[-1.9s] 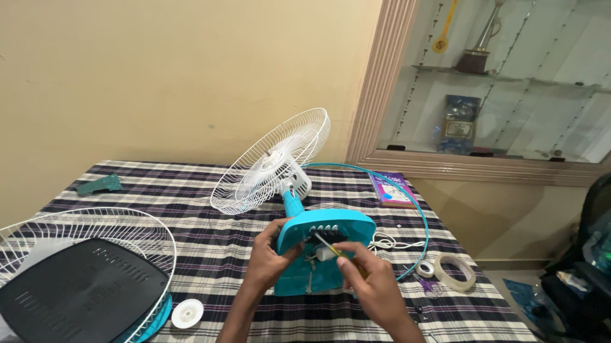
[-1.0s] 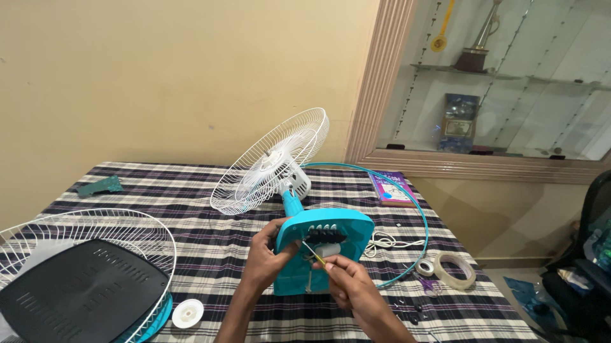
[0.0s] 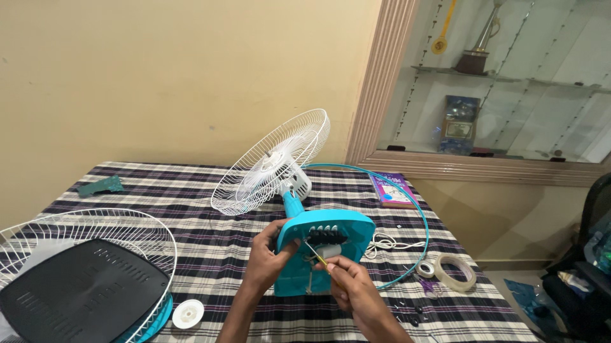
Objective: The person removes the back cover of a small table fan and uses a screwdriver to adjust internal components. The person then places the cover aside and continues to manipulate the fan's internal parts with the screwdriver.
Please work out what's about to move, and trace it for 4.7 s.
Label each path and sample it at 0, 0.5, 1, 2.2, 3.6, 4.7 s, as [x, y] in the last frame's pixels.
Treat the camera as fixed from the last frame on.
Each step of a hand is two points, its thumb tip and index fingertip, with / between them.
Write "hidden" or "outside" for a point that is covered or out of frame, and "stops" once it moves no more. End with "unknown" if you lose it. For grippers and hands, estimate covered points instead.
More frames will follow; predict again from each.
right hand: [330, 264]/[316, 268] [319, 267]/[310, 265] [330, 285]/[322, 253] [328, 266]/[314, 269] [329, 272]/[323, 248] [331, 267]/[315, 270]

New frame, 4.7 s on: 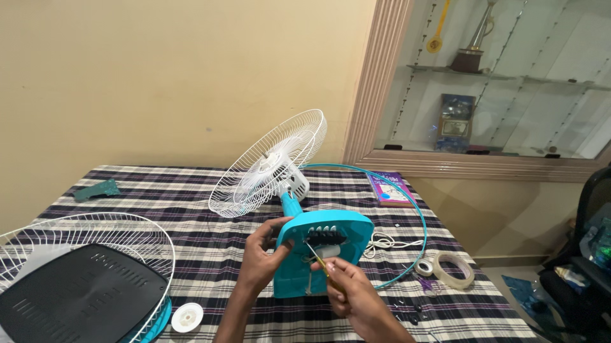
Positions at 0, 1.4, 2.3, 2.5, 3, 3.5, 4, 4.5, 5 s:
left hand: [294, 241]/[294, 221] [293, 240]/[296, 230] [291, 241]/[294, 228] [294, 242]/[292, 218] [294, 242]/[288, 215] [293, 241]/[290, 219] [290, 243]/[293, 233] [291, 242]/[292, 234] [295, 245]/[291, 218]
right hand: [329, 265]/[313, 269] [328, 263]/[312, 268] [322, 270]/[320, 253] [332, 261]/[318, 261] [326, 265]/[310, 271] [326, 265]/[310, 270] [320, 265]/[309, 265] [323, 275]/[312, 256] [334, 267]/[324, 260]

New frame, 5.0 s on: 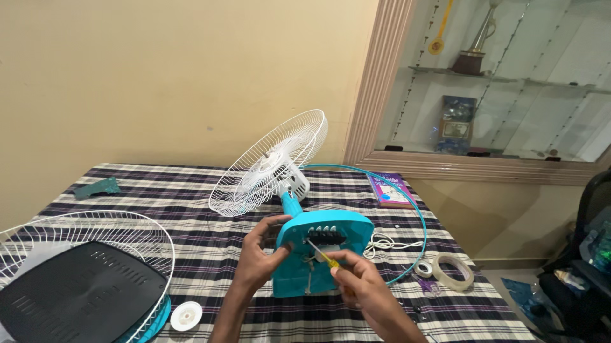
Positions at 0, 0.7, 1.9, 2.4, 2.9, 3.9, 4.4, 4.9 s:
yellow-handled screwdriver: [330, 262] [326, 270] [324, 273] [325, 271] [321, 274] [320, 273] [335, 254] [328, 271]
left hand: [295, 245]/[292, 219] [300, 243]/[295, 224] [294, 243]/[293, 233] [295, 243]/[290, 217] [297, 245]/[294, 221] [293, 243]/[294, 235] [290, 244]/[284, 208] [260, 223]/[277, 208]
right hand: [334, 268]/[324, 261] [332, 267]/[316, 267] [324, 279]/[315, 259] [330, 267]/[319, 270] [327, 271]/[316, 274] [321, 282]/[314, 265] [342, 259]/[332, 260] [333, 266]/[313, 272]

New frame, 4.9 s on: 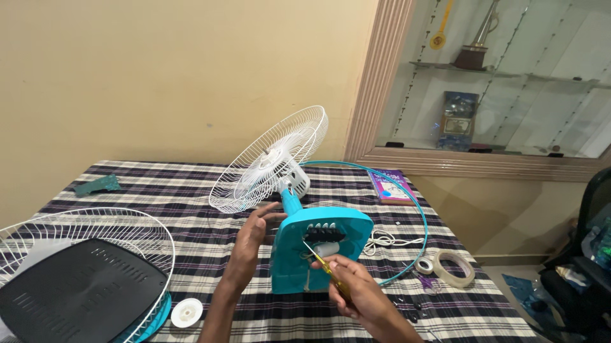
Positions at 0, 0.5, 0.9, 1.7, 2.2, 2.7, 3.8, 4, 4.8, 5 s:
yellow-handled screwdriver: [327, 268] [320, 271] [319, 267] [339, 249] [325, 269] [325, 269] [324, 268] [322, 264] [320, 277] [326, 287]
push-button switch assembly: [325, 234] [325, 234] [325, 234] [325, 234] [325, 234] [325, 234] [325, 234] [325, 234] [317, 261] [320, 266]
left hand: [260, 219]/[277, 204] [292, 245]/[291, 232] [287, 247]/[290, 236] [291, 249]/[290, 217] [297, 246]/[291, 217] [293, 241]/[291, 221] [291, 240]/[292, 229] [291, 242]/[291, 225] [293, 243]/[284, 210] [282, 227]/[271, 209]
right hand: [333, 262]/[313, 268] [329, 268]/[310, 270] [321, 274]/[324, 261] [341, 255]/[336, 248] [333, 261]/[314, 268] [333, 262]/[314, 267] [322, 274]/[317, 259] [323, 274]/[324, 260] [322, 282]/[321, 282] [326, 295]/[327, 290]

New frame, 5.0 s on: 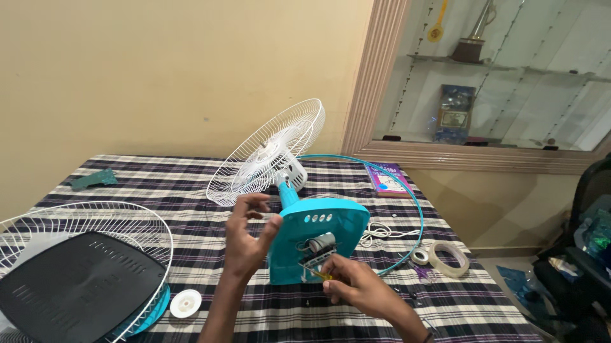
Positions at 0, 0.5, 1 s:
yellow-handled screwdriver: [324, 276] [337, 295] [337, 299]
left hand: [280, 218]/[268, 200] [304, 278]/[295, 283] [304, 315]/[305, 297]
right hand: [323, 284]/[324, 279] [339, 305]/[341, 297] [346, 308]/[344, 299]

